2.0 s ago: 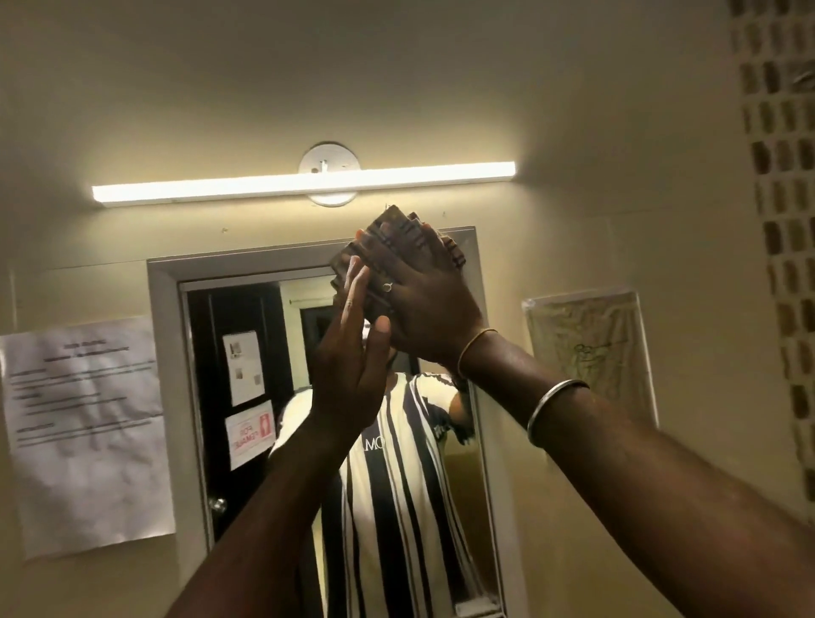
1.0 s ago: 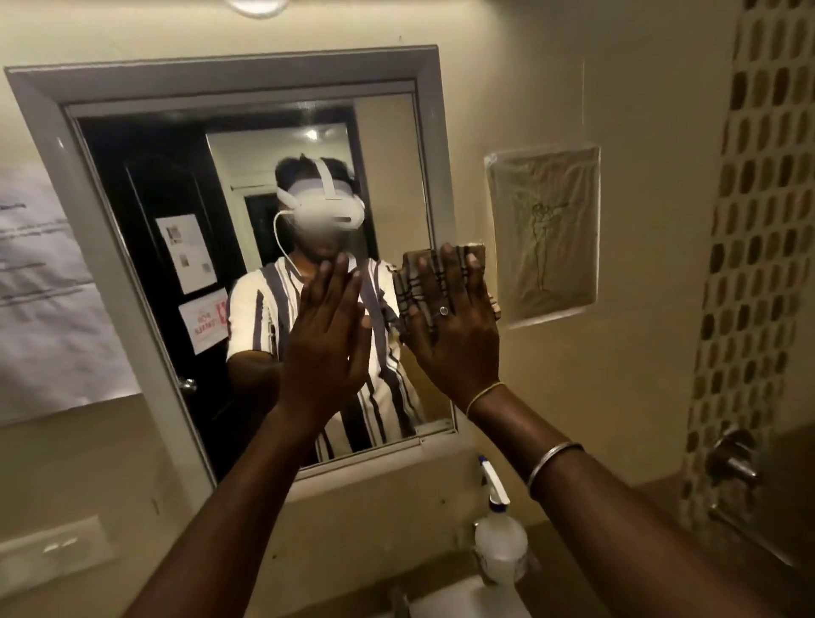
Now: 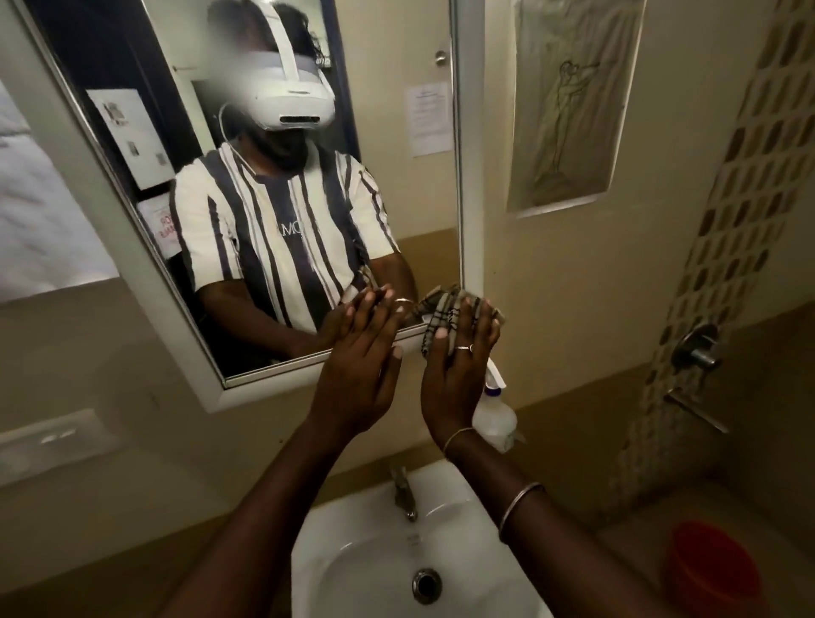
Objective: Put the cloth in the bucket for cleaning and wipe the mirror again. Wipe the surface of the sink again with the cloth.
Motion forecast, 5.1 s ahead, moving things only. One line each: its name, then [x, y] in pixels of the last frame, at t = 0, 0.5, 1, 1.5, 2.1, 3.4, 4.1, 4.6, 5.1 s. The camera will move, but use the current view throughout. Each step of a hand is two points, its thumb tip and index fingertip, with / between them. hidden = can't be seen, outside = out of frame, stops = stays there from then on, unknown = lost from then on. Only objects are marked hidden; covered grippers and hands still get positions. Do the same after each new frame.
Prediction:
beige plaid cloth: [456, 319] [365, 349] [290, 405] [359, 434] [391, 465] [415, 526] [405, 481] [412, 531] [388, 543]
left hand: [397, 343]/[394, 300] [312, 382]/[314, 345] [258, 437]/[266, 419] [330, 441]/[359, 434] [381, 476]/[389, 477] [403, 538]/[414, 539] [384, 506]/[389, 498] [387, 515]/[398, 510] [375, 538]/[382, 537]
right hand: [444, 330]/[469, 300] [345, 357]/[380, 330] [276, 428]/[270, 393] [338, 467]/[335, 433] [380, 491]/[380, 462] [407, 561]/[405, 516] [410, 462]/[399, 466] [418, 511]/[415, 501] [419, 516]/[389, 528]

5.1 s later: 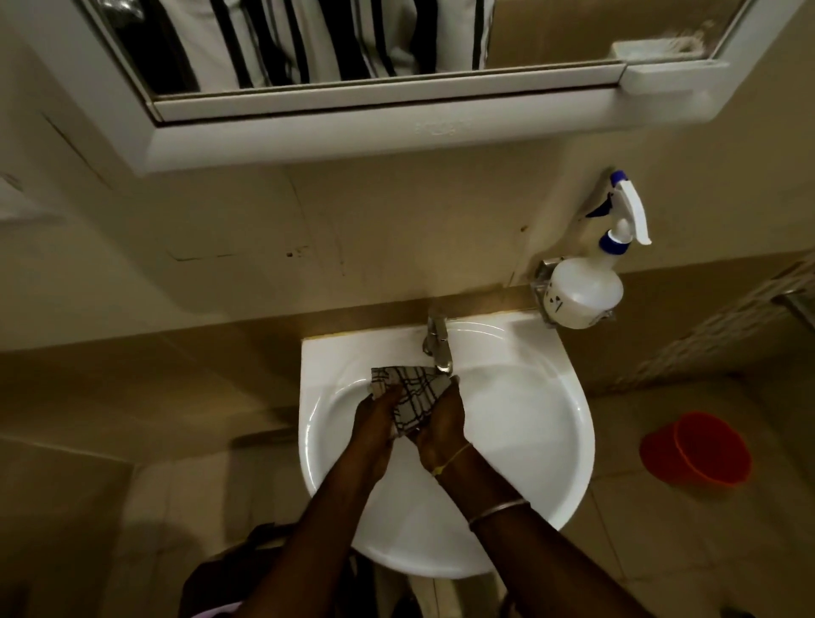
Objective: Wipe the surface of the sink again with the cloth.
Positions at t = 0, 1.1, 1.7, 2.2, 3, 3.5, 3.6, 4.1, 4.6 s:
beige plaid cloth: [410, 394] [418, 396] [395, 335] [383, 349] [380, 360] [309, 389] [308, 396] [310, 404] [318, 492]
left hand: [397, 388]/[404, 386] [409, 398]/[415, 383] [355, 363]/[354, 353] [320, 369]/[317, 354] [291, 398]/[285, 379] [269, 416]/[272, 401] [270, 424]/[277, 410] [262, 463]/[271, 448] [289, 505]/[304, 485]
right hand: [451, 375]/[412, 378] [456, 389]/[427, 391] [398, 376]/[395, 333] [351, 372]/[381, 338] [366, 384]/[380, 344] [281, 422]/[292, 382] [283, 432]/[292, 389] [282, 441]/[294, 393] [299, 526]/[310, 474]

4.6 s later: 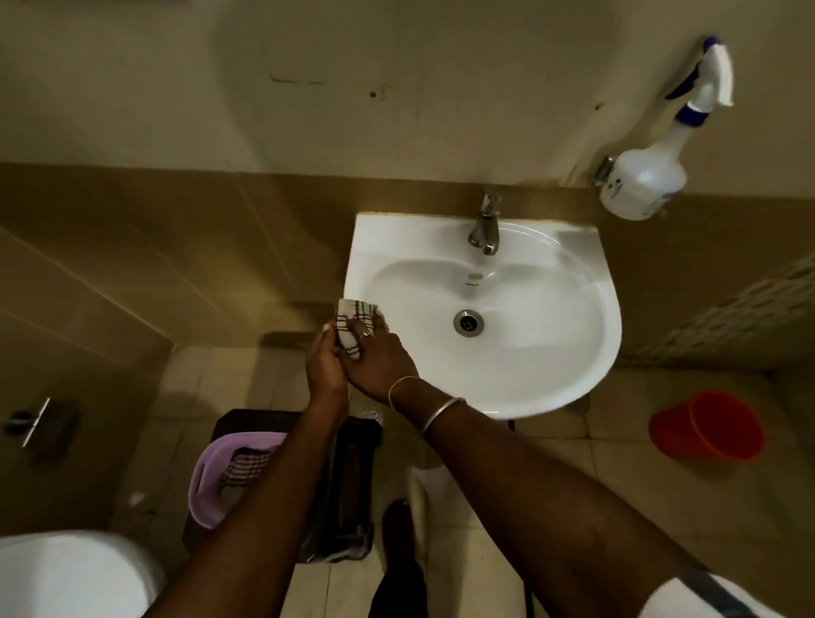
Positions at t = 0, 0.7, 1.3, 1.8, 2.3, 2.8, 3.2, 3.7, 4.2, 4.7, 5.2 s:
beige plaid cloth: [358, 326] [435, 395] [546, 391] [594, 326] [566, 260] [504, 246] [566, 248] [507, 245] [526, 240] [550, 252] [592, 294]
left hand: [332, 330]/[344, 323] [409, 373]/[410, 355] [501, 382]/[499, 362] [560, 343]/[555, 325] [505, 292]/[503, 278] [453, 264]/[454, 253] [446, 262]/[448, 250] [440, 256]/[442, 245] [447, 258]/[448, 246] [453, 264]/[454, 250] [513, 312]/[520, 301]
right hand: [339, 346]/[352, 313] [443, 423]/[427, 376] [553, 398]/[539, 377] [587, 339]/[592, 308] [566, 269]/[577, 241] [498, 252]/[503, 227] [563, 256]/[592, 238] [506, 255]/[508, 226] [513, 248]/[527, 224] [548, 261]/[560, 235] [580, 313]/[605, 282]

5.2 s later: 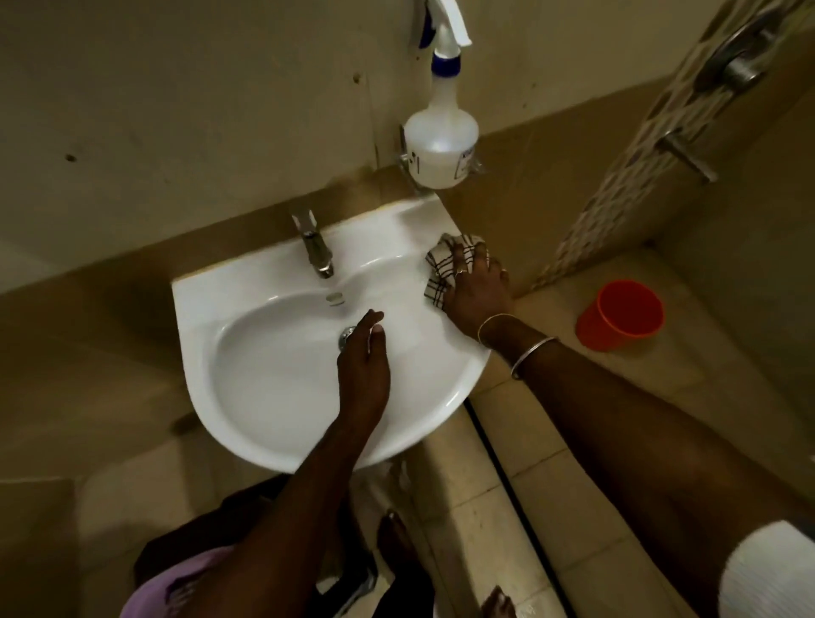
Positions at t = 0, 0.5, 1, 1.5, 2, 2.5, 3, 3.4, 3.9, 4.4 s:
beige plaid cloth: [453, 266] [455, 339] [391, 419] [303, 449] [196, 404] [183, 319] [223, 279] [242, 283] [271, 287] [317, 289]
left hand: [373, 330]/[379, 313] [390, 372]/[392, 360] [323, 421]/[324, 403] [227, 445]/[225, 425] [134, 447]/[153, 435] [148, 354]/[177, 348] [154, 317]/[167, 311] [160, 321]/[168, 315] [173, 328]/[174, 321] [177, 329]/[175, 324]
right hand: [449, 291]/[462, 249] [437, 357]/[463, 313] [380, 435]/[409, 402] [296, 486]/[310, 436] [184, 441]/[185, 385] [153, 347]/[174, 298] [212, 298]/[229, 260] [234, 303]/[244, 264] [278, 306]/[273, 267] [338, 310]/[309, 274]

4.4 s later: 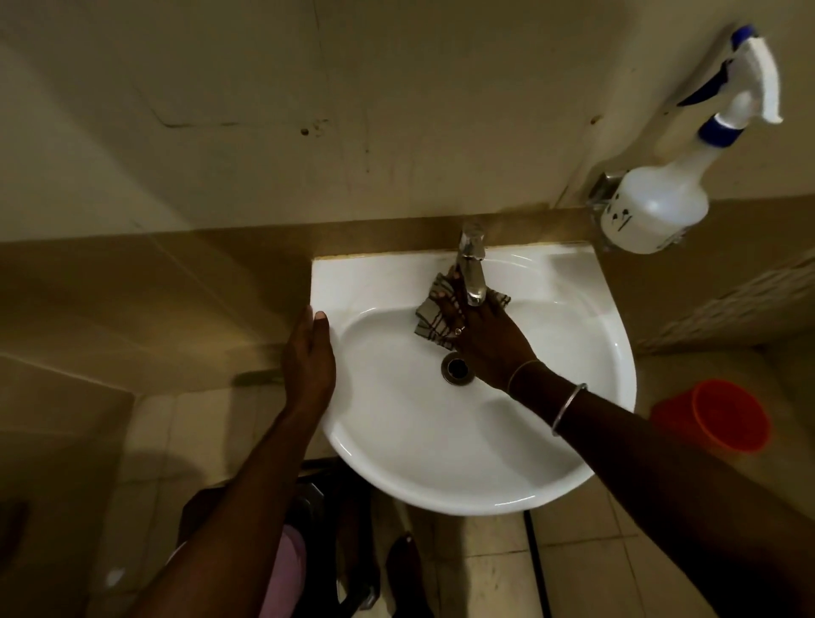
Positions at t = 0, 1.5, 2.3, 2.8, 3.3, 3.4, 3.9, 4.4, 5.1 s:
beige plaid cloth: [448, 312] [544, 297] [349, 336] [386, 332] [405, 438] [435, 445] [391, 438] [530, 427] [501, 328]
left hand: [318, 315]/[310, 307] [309, 319]/[309, 308] [299, 313]/[327, 312] [310, 318]/[320, 308] [358, 372]/[358, 353] [361, 374]/[365, 358] [366, 375]/[378, 368] [424, 399]/[440, 410] [445, 390]/[459, 407]
right hand: [460, 339]/[447, 296] [520, 285]/[535, 306] [328, 341]/[377, 332] [354, 316]/[402, 336] [388, 457]/[393, 412] [419, 468]/[427, 420] [364, 460]/[371, 417] [519, 455]/[517, 424] [532, 339]/[491, 331]

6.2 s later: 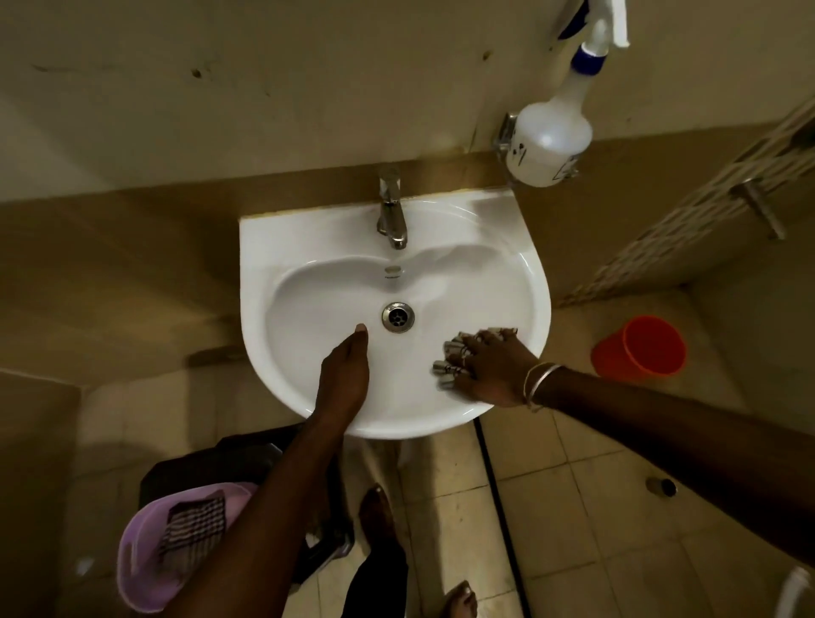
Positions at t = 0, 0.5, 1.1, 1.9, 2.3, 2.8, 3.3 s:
beige plaid cloth: [461, 357] [339, 374] [324, 287] [416, 298] [373, 326] [417, 338] [379, 395]
left hand: [358, 325]/[370, 329] [286, 303]/[299, 297] [236, 306]/[251, 292] [250, 309]/[259, 289] [272, 306]/[271, 287] [301, 321]/[302, 308] [304, 343]/[307, 331]
right hand: [445, 377]/[446, 347] [318, 389]/[325, 355] [292, 266]/[342, 284] [389, 299]/[424, 290] [370, 356]/[365, 319] [390, 339]/[423, 316] [362, 409]/[368, 379]

